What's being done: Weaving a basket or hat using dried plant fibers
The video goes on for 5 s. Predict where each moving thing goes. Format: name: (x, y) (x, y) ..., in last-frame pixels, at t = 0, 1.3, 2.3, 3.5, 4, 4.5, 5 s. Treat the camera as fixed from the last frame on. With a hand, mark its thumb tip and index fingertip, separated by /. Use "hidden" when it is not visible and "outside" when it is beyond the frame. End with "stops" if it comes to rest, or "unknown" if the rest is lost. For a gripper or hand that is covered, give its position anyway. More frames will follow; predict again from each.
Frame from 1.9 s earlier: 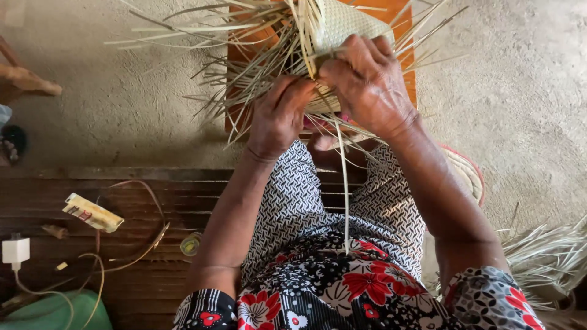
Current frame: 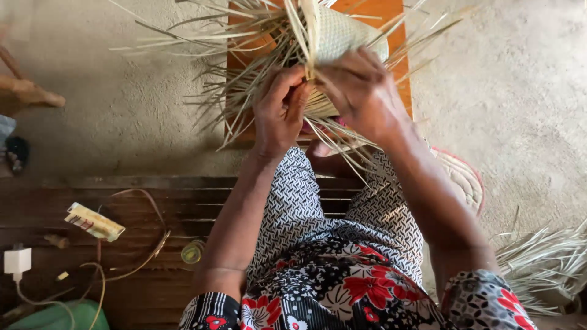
left hand: (308, 85)/(307, 71) (305, 82)/(309, 79) (309, 77)/(301, 76) (315, 77)/(308, 67) (311, 69)/(305, 60) (311, 72)/(311, 68) (308, 71)/(302, 43)
right hand: (325, 77)/(317, 73) (321, 109)/(307, 110) (409, 29)/(400, 19) (320, 52)/(312, 45) (351, 44)/(348, 45) (315, 58)/(319, 60) (325, 48)/(318, 50)

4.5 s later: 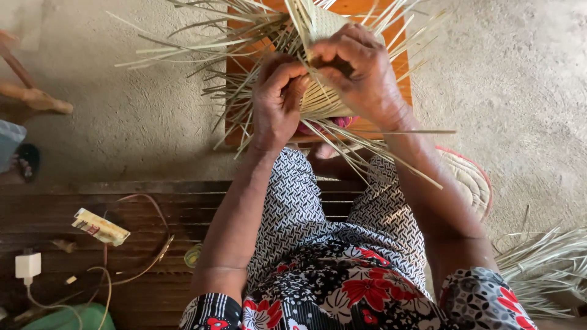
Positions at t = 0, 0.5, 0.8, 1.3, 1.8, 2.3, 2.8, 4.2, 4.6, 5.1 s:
left hand: (307, 76)/(306, 72) (303, 76)/(296, 47) (315, 73)/(307, 68) (308, 62)/(302, 55) (309, 66)/(309, 62) (313, 64)/(309, 62) (312, 73)/(309, 65) (305, 55)/(300, 45) (273, 51)/(294, 55) (313, 60)/(307, 50)
right hand: (309, 62)/(314, 64) (319, 52)/(311, 54) (324, 48)/(326, 52) (334, 43)/(342, 46) (310, 59)/(296, 54) (326, 47)/(327, 53) (328, 37)/(342, 42) (311, 48)/(314, 48) (316, 49)/(317, 47) (307, 56)/(313, 43)

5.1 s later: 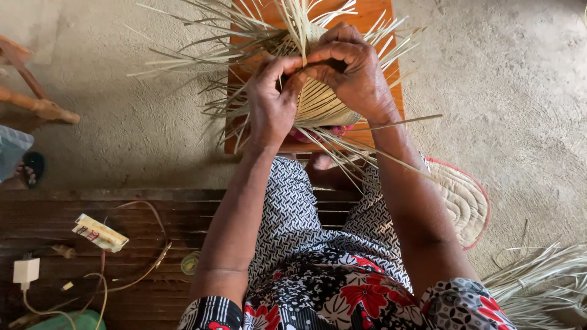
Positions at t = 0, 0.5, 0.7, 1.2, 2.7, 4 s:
left hand: (307, 73)/(301, 65) (306, 72)/(297, 59) (311, 76)/(305, 66) (304, 65)/(298, 53) (307, 58)/(301, 56) (305, 54)/(304, 49)
right hand: (302, 70)/(307, 58) (309, 56)/(310, 55) (309, 52)/(315, 56) (320, 55)/(314, 47) (312, 54)/(308, 45) (309, 49)/(310, 45)

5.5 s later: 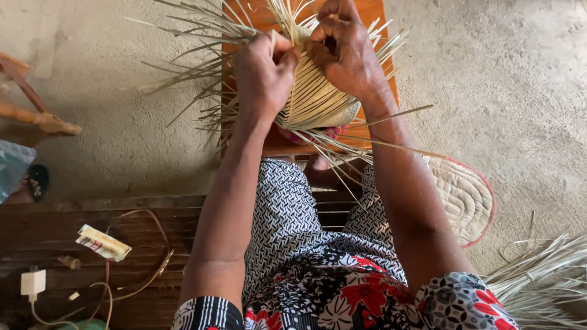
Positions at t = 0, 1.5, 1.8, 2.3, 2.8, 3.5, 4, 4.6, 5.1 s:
partly woven straw basket: (312, 77) (310, 78) (316, 82) (314, 83) (313, 82) (305, 89) (306, 91) (311, 89) (309, 85)
left hand: (294, 52)/(290, 52) (296, 44)/(287, 48) (291, 49)/(293, 38) (290, 57)/(295, 49) (290, 45)/(289, 46) (294, 48)/(298, 40) (304, 44)/(302, 39) (304, 54)/(300, 51) (294, 49)/(289, 46)
right hand: (314, 46)/(315, 50) (310, 41)/(309, 34) (311, 45)/(306, 28) (307, 44)/(305, 40) (305, 39)/(310, 38) (302, 43)/(307, 42) (307, 43)/(295, 41) (310, 34)/(309, 40) (309, 35)/(311, 31)

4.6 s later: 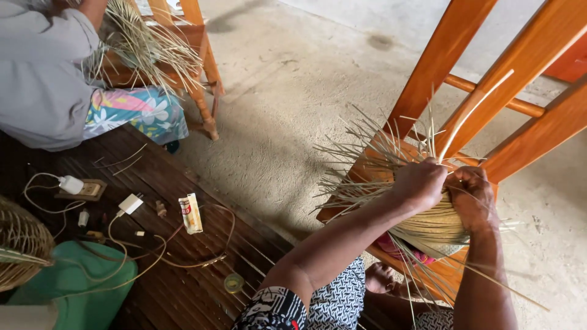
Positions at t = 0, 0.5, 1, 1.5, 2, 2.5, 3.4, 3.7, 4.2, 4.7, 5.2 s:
left hand: (436, 186)/(435, 183) (434, 179)/(429, 176) (435, 176)/(438, 176) (436, 175)/(437, 174) (436, 175)/(433, 171) (438, 174)/(434, 167) (438, 172)/(426, 172) (437, 170)/(424, 173) (431, 187)/(428, 187) (440, 165)/(426, 172) (438, 176)/(422, 171)
right hand: (448, 178)/(445, 181) (445, 178)/(447, 177) (446, 180)/(442, 171) (445, 181)/(443, 177) (441, 178)/(451, 171) (451, 177)/(442, 166) (451, 170)/(449, 176) (435, 181)/(446, 178) (442, 175)/(444, 177) (444, 173)/(447, 180) (469, 189)/(465, 197)

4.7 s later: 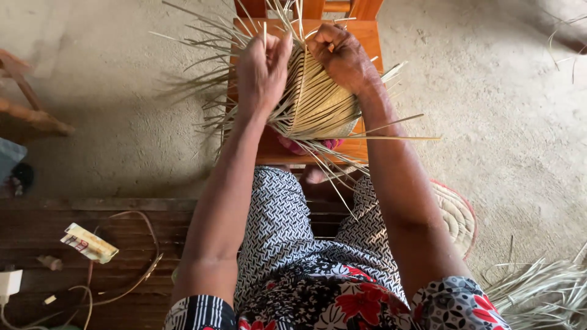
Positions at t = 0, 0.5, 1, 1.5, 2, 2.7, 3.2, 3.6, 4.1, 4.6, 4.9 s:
left hand: (294, 42)/(287, 58) (307, 52)/(288, 55) (305, 42)/(306, 43) (306, 94)/(303, 85) (304, 109)/(275, 97) (302, 111)/(294, 95) (300, 119)/(289, 101) (296, 114)/(297, 113) (298, 117)/(299, 114) (297, 110)/(296, 109) (299, 111)/(297, 110)
right hand: (309, 46)/(315, 54) (343, 49)/(343, 61) (370, 64)/(347, 71) (389, 89)/(364, 65) (409, 89)/(459, 65) (259, 52)/(301, 64) (315, 107)/(311, 113) (304, 115)/(305, 116) (313, 99)/(315, 101) (305, 104)/(308, 104) (304, 105)/(298, 107)

